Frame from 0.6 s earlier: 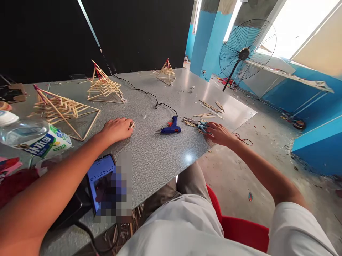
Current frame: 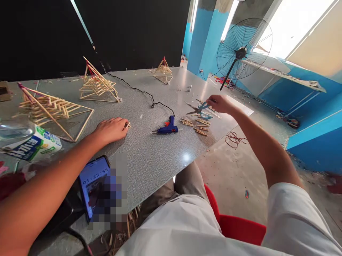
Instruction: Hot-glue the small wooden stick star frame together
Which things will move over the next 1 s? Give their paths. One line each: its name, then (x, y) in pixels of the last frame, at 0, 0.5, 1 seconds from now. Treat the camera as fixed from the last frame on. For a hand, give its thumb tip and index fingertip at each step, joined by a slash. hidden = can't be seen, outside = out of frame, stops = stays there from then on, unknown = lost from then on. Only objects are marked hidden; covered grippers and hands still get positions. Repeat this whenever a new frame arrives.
scissors with light blue handles: (199, 110) (178, 89) (172, 101)
right hand: (204, 102)/(207, 105) (181, 85)/(183, 87) (196, 112)/(196, 113)

